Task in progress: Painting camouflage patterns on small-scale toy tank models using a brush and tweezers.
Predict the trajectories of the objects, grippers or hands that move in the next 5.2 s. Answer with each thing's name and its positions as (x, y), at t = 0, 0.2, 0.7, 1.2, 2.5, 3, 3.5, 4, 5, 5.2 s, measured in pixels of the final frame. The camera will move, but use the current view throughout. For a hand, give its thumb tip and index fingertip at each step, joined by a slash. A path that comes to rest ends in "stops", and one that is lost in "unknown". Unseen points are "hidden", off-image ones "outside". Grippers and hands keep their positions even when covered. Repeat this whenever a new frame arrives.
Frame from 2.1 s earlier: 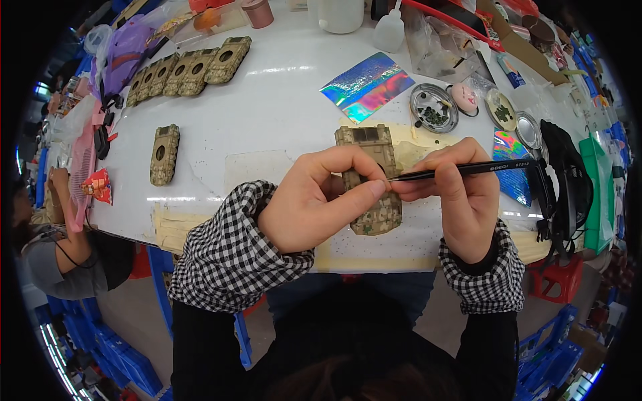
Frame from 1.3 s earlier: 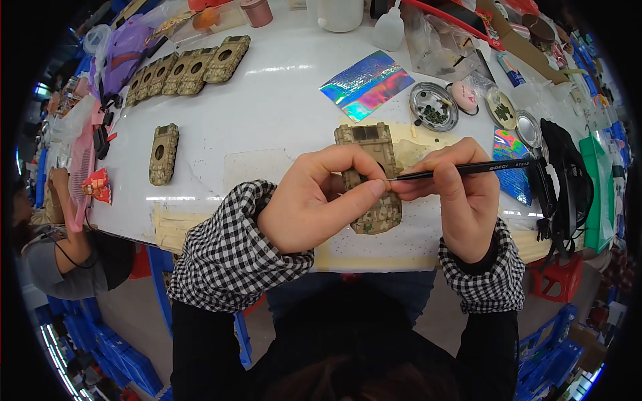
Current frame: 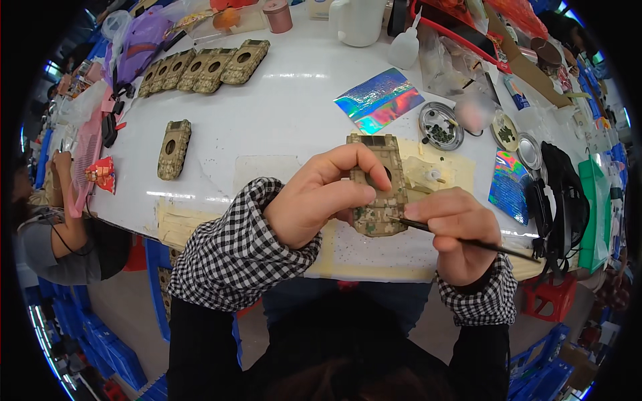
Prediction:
black tweezers: (463, 240) (463, 218) (462, 220) (461, 223) (459, 221) (457, 225) (453, 229) (458, 220) stops
left hand: (372, 190)/(381, 184) (371, 196)/(382, 184) (374, 201)/(382, 181) (375, 203)/(379, 183) (375, 202)/(376, 184) (369, 204)/(376, 186) (370, 205)/(376, 187) (370, 201)/(378, 184) (370, 182)/(382, 178) (370, 182)/(381, 179)
right hand: (419, 246)/(431, 231) (431, 223)/(432, 212) (422, 221)/(426, 210) (417, 224)/(424, 211) (421, 222)/(425, 207) (412, 225)/(420, 209) (406, 228)/(417, 213) (418, 222)/(425, 205) (415, 218)/(422, 205) unknown

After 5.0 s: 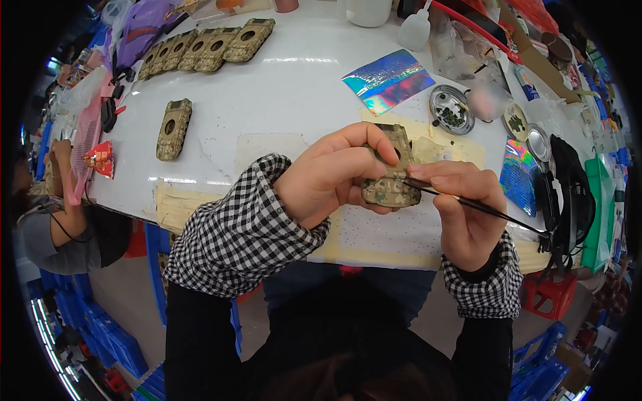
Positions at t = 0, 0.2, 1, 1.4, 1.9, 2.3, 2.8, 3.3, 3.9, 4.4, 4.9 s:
camouflage toy tank hull: (389, 167) (388, 168) (388, 167) (384, 156) (372, 131) (375, 137) (373, 143) (382, 160) (388, 171) (388, 171) (382, 164)
black tweezers: (471, 205) (471, 205) (469, 206) (501, 193) (511, 195) (501, 199) (480, 186) (503, 202) (477, 194) (479, 195) (476, 180)
thin wooden pick: hidden hidden hidden hidden hidden (454, 166) (448, 162) (459, 178) (429, 180) (430, 180) hidden
left hand: (378, 161)/(390, 157) (378, 160)/(390, 158) (377, 159)/(389, 156) (362, 131)/(396, 134) (346, 114)/(379, 113) (353, 118)/(383, 118) (358, 125)/(385, 124) (371, 147)/(394, 144) (382, 160)/(399, 154) (380, 161)/(400, 155) (373, 151)/(392, 146)

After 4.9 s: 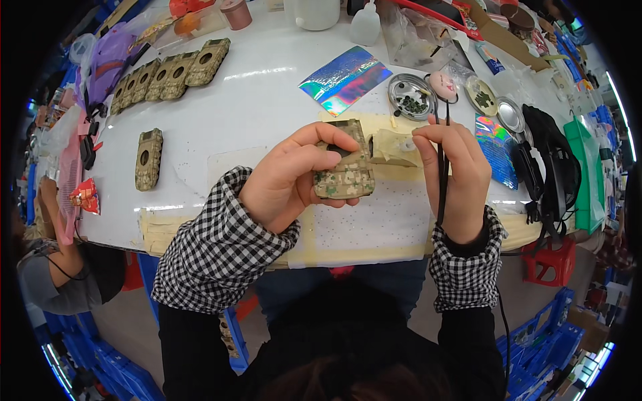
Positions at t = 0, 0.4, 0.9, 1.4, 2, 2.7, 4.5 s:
black tweezers: (443, 162) (474, 205) (463, 184) (460, 187) (459, 187) (467, 164) (435, 163)
left hand: (331, 151)/(350, 143) (331, 152)/(350, 147) (327, 150)/(345, 141) (327, 153)/(345, 142) (330, 150)/(348, 142) (336, 162)/(349, 153) (340, 164)/(347, 154)
right hand: (421, 141)/(429, 128) (457, 197)/(467, 165) (447, 181)/(441, 184) (441, 183)/(435, 187) (439, 185)/(432, 186) (442, 163)/(432, 160) (390, 173)/(392, 165)

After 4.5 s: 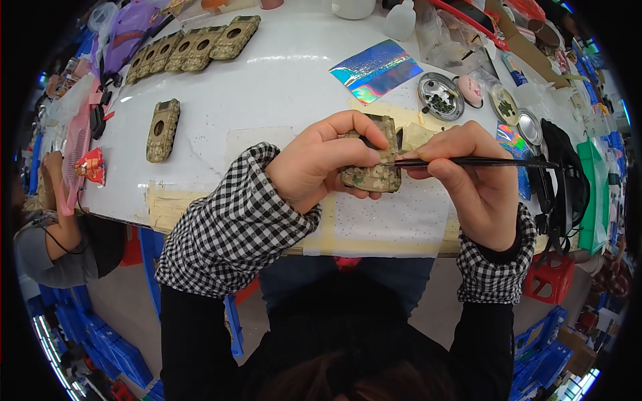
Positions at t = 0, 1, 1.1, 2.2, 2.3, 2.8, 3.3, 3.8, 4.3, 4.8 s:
camouflage toy tank hull: (372, 155) (371, 153) (370, 153) (368, 153) (368, 152) (368, 153) (369, 154) (361, 142) (369, 107) (369, 119)
black tweezers: (469, 162) (489, 149) (489, 149) (490, 149) (491, 149) (495, 147) (506, 144) (514, 156) (511, 157) (474, 164)
left hand: (373, 152)/(380, 143) (374, 156)/(379, 141) (375, 158)/(379, 143) (373, 161)/(376, 142) (372, 160)/(377, 142) (364, 148)/(376, 139) (358, 146)/(375, 142) (350, 123)/(367, 127) (355, 78)/(373, 93) (356, 88)/(375, 104)
right hand: (425, 166)/(427, 159) (478, 145)/(455, 135) (483, 145)/(459, 134) (483, 143)/(462, 132) (484, 143)/(462, 133) (486, 146)/(468, 125) (480, 133)/(466, 118) (492, 130)/(492, 129) (493, 128)/(490, 127) (448, 157)/(460, 143)

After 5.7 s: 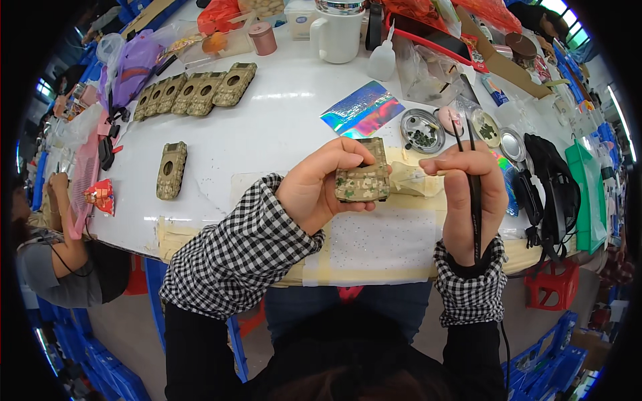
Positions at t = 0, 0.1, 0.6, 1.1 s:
black tweezers: (473, 186) (462, 187) (450, 188) (449, 190)
thin wooden pick: (429, 175) (416, 178) (404, 181) (402, 182)
left hand: (352, 151)/(366, 154) (354, 156)/(368, 161) (363, 166)/(372, 169) unknown
right hand: (446, 171)/(442, 162) (440, 171)/(431, 164) (419, 175)/(419, 169) (415, 176)/(416, 171)

